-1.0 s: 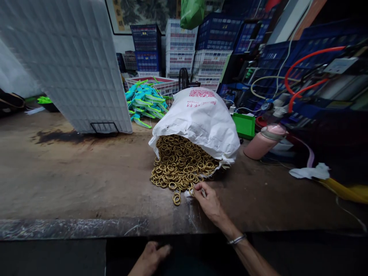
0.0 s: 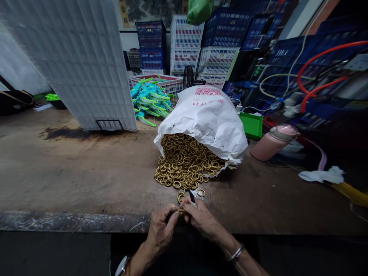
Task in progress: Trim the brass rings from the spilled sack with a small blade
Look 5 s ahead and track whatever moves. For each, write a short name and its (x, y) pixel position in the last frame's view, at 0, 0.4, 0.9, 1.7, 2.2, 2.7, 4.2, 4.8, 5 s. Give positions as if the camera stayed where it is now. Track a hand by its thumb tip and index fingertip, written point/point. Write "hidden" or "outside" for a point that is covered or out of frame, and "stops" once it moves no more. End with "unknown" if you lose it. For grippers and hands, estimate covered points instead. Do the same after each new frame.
small blade with white handle: (193, 199) (190, 203) (189, 211) (203, 191) (190, 204) (189, 204) (192, 197) (183, 196) (186, 195)
brass ring: (182, 211) (180, 210) (180, 208) (178, 214) hidden hidden hidden (158, 224) (160, 225)
brass ring: (201, 192) (201, 192) (201, 192) (188, 200) (180, 205) (179, 206) (174, 210) (159, 217) (161, 219)
left hand: (179, 214)/(184, 215) (180, 207)/(180, 219) (180, 206)/(179, 216) (177, 207)/(179, 212) (178, 204)/(179, 205) (180, 207)/(179, 218) (173, 209)/(174, 218) (161, 201)/(164, 209) (167, 203)/(167, 209)
right hand: (182, 206)/(182, 209) (180, 203)/(184, 210) (188, 212)/(183, 214) (201, 191)/(201, 189) (184, 204)/(184, 206) (180, 201)/(184, 209) (194, 201)/(188, 197) (182, 198)/(181, 194) (184, 196)/(184, 195)

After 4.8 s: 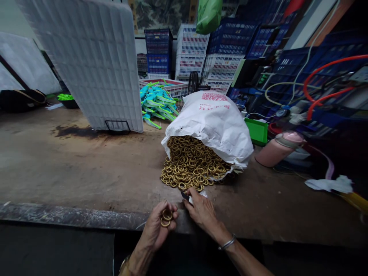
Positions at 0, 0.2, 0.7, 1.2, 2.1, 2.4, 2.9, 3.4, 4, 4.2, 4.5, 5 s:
small blade with white handle: (188, 198) (192, 197) (198, 198) (198, 198) (196, 199) (199, 199) (202, 202) (195, 209) (203, 199) (200, 201) (202, 206) (202, 200)
brass ring: (188, 200) (188, 200) (188, 201) (186, 202) (187, 203) (189, 204) (191, 206) (191, 206) (191, 202) (190, 206) (191, 208) (189, 209)
left hand: (169, 200)/(171, 208) (174, 202)/(174, 209) (187, 201)/(186, 202) (186, 198)/(183, 204) (189, 204)/(188, 211) (188, 201)/(188, 210) (192, 204)/(190, 215) (191, 202)/(189, 210) (190, 201)/(188, 209) (188, 200)/(187, 209) (189, 203)/(185, 208) (191, 204)/(190, 209)
right hand: (187, 200)/(187, 196) (189, 197)/(190, 196) (190, 197)/(192, 201) (187, 200)/(189, 203) (187, 196)/(190, 205) (190, 196)/(192, 204) (193, 198)/(193, 206) (200, 215)/(191, 210) (196, 197)/(196, 206) (189, 203)/(189, 214) (193, 202)/(192, 208) (192, 198)/(191, 208)

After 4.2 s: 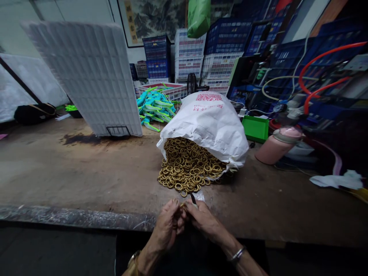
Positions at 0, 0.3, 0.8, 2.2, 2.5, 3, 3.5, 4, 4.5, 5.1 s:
small blade with white handle: (194, 201) (196, 206) (196, 199) (188, 211) (188, 211) (186, 207) (179, 188) (181, 190) (184, 203) (188, 200)
brass ring: (183, 205) (184, 207) (182, 209) (181, 206) (180, 206) (179, 212) (165, 214) (163, 220) hidden hidden
left hand: (180, 199)/(180, 209) (181, 203)/(178, 207) (184, 203)/(184, 209) (178, 203)/(177, 211) (178, 202)/(177, 211) (177, 207)/(176, 217) (165, 203)/(167, 206) (169, 200)/(168, 204) (175, 200)/(177, 206) (176, 202)/(177, 210)
right hand: (183, 202)/(183, 213) (186, 201)/(186, 208) (186, 197)/(186, 208) (192, 219)/(183, 213) (193, 218)/(183, 211) (194, 213)/(186, 209) (182, 190)/(181, 186) (183, 193)/(180, 189) (179, 203)/(180, 205) (178, 200)/(181, 206)

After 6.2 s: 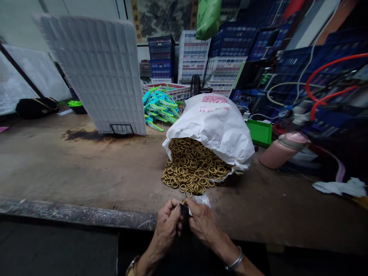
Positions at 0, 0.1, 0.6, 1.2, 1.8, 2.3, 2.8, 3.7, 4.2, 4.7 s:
small blade with white handle: (187, 210) (187, 210) (192, 194) (183, 189) (193, 202) (192, 202) (186, 210) (197, 178) (204, 184) (202, 190)
brass ring: (182, 202) (182, 203) (177, 205) (169, 214) hidden hidden hidden hidden hidden hidden
brass ring: hidden hidden hidden hidden (181, 202) (183, 204) (181, 202) (177, 212) (176, 214) hidden
brass ring: hidden hidden hidden hidden hidden hidden hidden hidden (196, 182) (188, 191)
left hand: (181, 204)/(179, 212) (181, 204)/(179, 212) (175, 203)/(176, 210) (171, 200)/(173, 205) (179, 199)/(179, 205) (183, 204)/(181, 212) (181, 203)/(179, 210) (177, 204)/(179, 209) (182, 198)/(180, 202) (187, 191)/(187, 193)
right hand: (194, 217)/(184, 210) (193, 216)/(184, 210) (198, 199)/(192, 193) (187, 192)/(184, 188) (184, 199)/(186, 204) (184, 199)/(186, 205) (192, 216)/(182, 208) (199, 180)/(198, 177) (196, 180)/(194, 182) (189, 189)/(188, 193)

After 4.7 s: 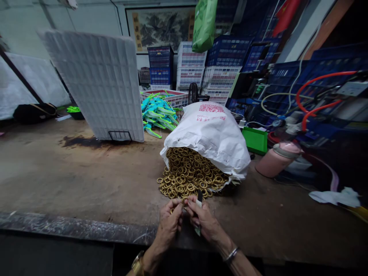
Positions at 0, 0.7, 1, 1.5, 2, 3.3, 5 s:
small blade with white handle: (199, 202) (190, 204) (188, 202) (181, 199) (191, 200) (196, 224) (188, 205)
brass ring: (185, 202) (181, 204) (178, 203) (171, 197) (179, 200) (186, 225) hidden
left hand: (184, 202)/(184, 204) (181, 204)/(181, 208) (175, 199)/(176, 206) (172, 197)/(171, 202) (178, 201)/(179, 203) (187, 238)/(188, 217) (183, 250)/(185, 252)
right hand: (186, 200)/(186, 205) (183, 199)/(186, 208) (180, 196)/(183, 205) (172, 195)/(175, 200) (181, 196)/(185, 205) (187, 222)/(188, 234) (191, 208)/(190, 206)

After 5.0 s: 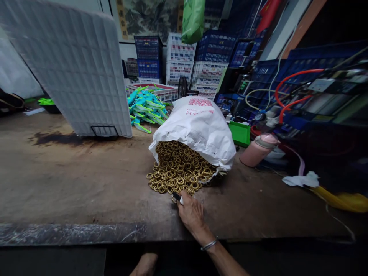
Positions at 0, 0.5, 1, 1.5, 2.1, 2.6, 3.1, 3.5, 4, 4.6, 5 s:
small blade with white handle: (178, 198) (179, 200) (182, 206) (187, 205) (186, 216) (182, 220) (189, 203) (190, 203) (188, 215) (186, 214) (180, 220)
brass ring: (174, 199) (168, 206) (175, 215) (181, 215) (181, 212) (180, 214) (172, 217) (158, 227) hidden hidden hidden
brass ring: hidden hidden hidden hidden (186, 202) (186, 202) (184, 205) (183, 207) (176, 216) (174, 214) (172, 213)
left hand: (173, 242)/(176, 243) (170, 234)/(171, 234) (175, 205)/(173, 211) (176, 209)/(177, 218) (175, 210)/(175, 217) (176, 215)/(175, 224) (173, 217)/(174, 222) (171, 213)/(172, 220) (178, 219)/(179, 225) (175, 215)/(174, 222) (174, 215)/(173, 224)
right hand: (181, 201)/(180, 198) (178, 202)/(177, 199) (179, 206)/(177, 207) (177, 205)/(180, 212) (182, 216)/(179, 219) (189, 229)/(180, 219) (190, 204)/(190, 202) (187, 204)/(187, 205) (178, 211)/(181, 216) (182, 215)/(179, 219) (185, 225)/(177, 220)

